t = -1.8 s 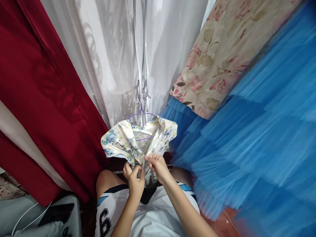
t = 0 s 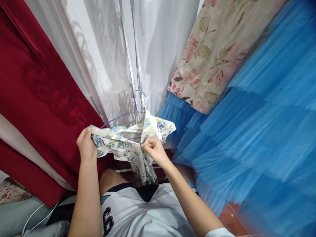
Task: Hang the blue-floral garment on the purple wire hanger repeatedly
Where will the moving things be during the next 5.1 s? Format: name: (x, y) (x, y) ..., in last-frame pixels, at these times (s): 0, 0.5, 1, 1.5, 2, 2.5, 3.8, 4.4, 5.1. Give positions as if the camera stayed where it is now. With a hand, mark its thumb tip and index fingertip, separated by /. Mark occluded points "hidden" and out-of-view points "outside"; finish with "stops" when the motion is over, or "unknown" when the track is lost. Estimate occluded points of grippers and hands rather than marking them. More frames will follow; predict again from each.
blue-floral white garment: (136, 145) (155, 158) (165, 172) (141, 155) (139, 145) (142, 145) (147, 154) (147, 152) (143, 150)
purple wire hanger: (134, 121) (134, 121) (134, 121) (134, 121) (133, 117) (132, 110) (154, 122) (144, 122) (149, 117)
left hand: (93, 129)/(96, 130) (142, 150)/(147, 151) (156, 172)/(157, 167) (116, 152)/(113, 154) (105, 121)/(107, 117) (114, 118)/(112, 115) unknown
right hand: (142, 146)/(147, 150) (160, 157)/(160, 154) (170, 154)/(170, 156) (154, 121)/(150, 117) (157, 124)/(151, 118) (172, 111)/(167, 115) (193, 135)/(189, 138) (194, 139)/(196, 137) (150, 160)/(152, 165)

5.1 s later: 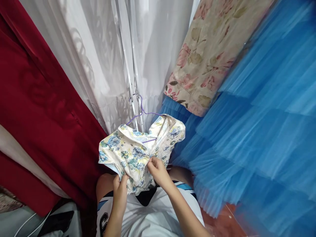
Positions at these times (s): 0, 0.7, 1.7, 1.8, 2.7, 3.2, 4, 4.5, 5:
blue-floral white garment: (141, 153) (144, 145) (144, 148) (145, 147) (164, 160) (158, 181) (141, 151) (148, 147) (146, 147)
purple wire hanger: (143, 124) (143, 124) (143, 124) (143, 124) (143, 124) (143, 124) (143, 124) (146, 116) (143, 117)
left hand: (127, 173)/(126, 168) (153, 168)/(157, 167) (131, 119)/(132, 119) (118, 117)/(120, 117) (160, 154)/(163, 156) (145, 179)/(145, 178) (113, 135)/(111, 135) (124, 143)/(123, 141) (117, 139)/(115, 142)
right hand: (148, 162)/(150, 167) (153, 140)/(155, 145) (145, 134)/(148, 136) (145, 139)/(149, 142) (172, 157)/(171, 160) (161, 162)/(157, 164) (164, 133)/(164, 131) (167, 123)/(174, 111) (162, 123)/(165, 115)

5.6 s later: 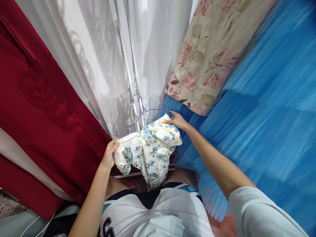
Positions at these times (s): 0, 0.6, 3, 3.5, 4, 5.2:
blue-floral white garment: (150, 149) (148, 150) hidden hidden (136, 156) (136, 150)
purple wire hanger: (146, 118) (145, 121) hidden hidden hidden (130, 117)
left hand: (120, 143)/(120, 142) (114, 138)/(119, 136) unknown
right hand: (163, 123)/(168, 112) (168, 125)/(174, 119) (177, 228)/(152, 194) (175, 187)/(167, 188) (149, 170)/(149, 173) (139, 124)/(136, 127)

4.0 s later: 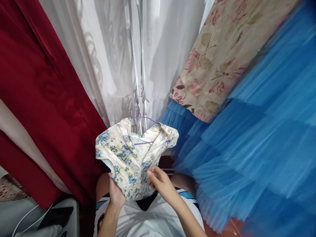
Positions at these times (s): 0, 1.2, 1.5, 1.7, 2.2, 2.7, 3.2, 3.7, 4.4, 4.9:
blue-floral white garment: (136, 157) (137, 150) (136, 151) (137, 154) (134, 146) (147, 158) (166, 185) (174, 157) (154, 154) (135, 151)
right hand: (148, 172)/(147, 175) (142, 125)/(138, 128) (142, 127)/(140, 132) (142, 129)/(141, 135) (140, 149)/(140, 156) (149, 171)/(148, 168) (171, 166)/(170, 168) (170, 133)/(172, 133) (163, 124)/(163, 127) (153, 128)/(147, 121)

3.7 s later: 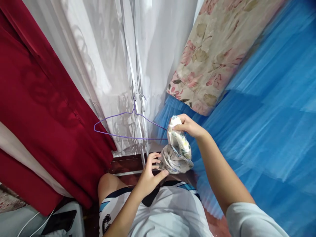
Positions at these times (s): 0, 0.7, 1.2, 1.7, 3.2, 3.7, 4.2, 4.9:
blue-floral white garment: (176, 151) (155, 150) (135, 149) (138, 151) (116, 188) (143, 147) (144, 151) (143, 151)
purple wire hanger: (134, 124) (134, 124) (131, 119) (134, 120) (120, 160) (142, 117) (145, 124) (145, 123)
left hand: (167, 172)/(161, 156) (134, 160)/(138, 158) (96, 133)/(98, 131) (112, 123)/(110, 115) (148, 129)/(153, 138) (115, 149)/(122, 144) (131, 163)/(129, 159) (130, 172)/(120, 167)
right hand: (171, 128)/(172, 129) (162, 120)/(162, 122) (153, 124)/(146, 118) (164, 129)/(162, 132) (174, 154)/(171, 158) (188, 127)/(184, 129) (158, 159)/(157, 162) (151, 163)/(151, 169)

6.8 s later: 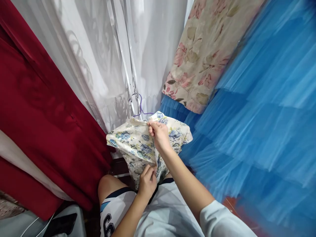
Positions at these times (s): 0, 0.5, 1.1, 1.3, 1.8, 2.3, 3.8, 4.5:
blue-floral white garment: (147, 145) (151, 148) (148, 144) (151, 143) (155, 141) (164, 144) (156, 175) (141, 150)
left hand: (154, 173)/(159, 171) (147, 127)/(149, 125) (108, 133)/(109, 134) (113, 146)/(115, 144) (134, 157)/(137, 156) (150, 142)/(154, 140) (130, 177)/(129, 183) (110, 143)/(114, 137)
right hand: (150, 121)/(149, 126) (153, 125)/(154, 131) (152, 151)/(155, 156) (158, 151)/(160, 157) (169, 150)/(170, 157) (175, 155)/(174, 159) (170, 155)/(165, 156) (159, 129)/(156, 123)

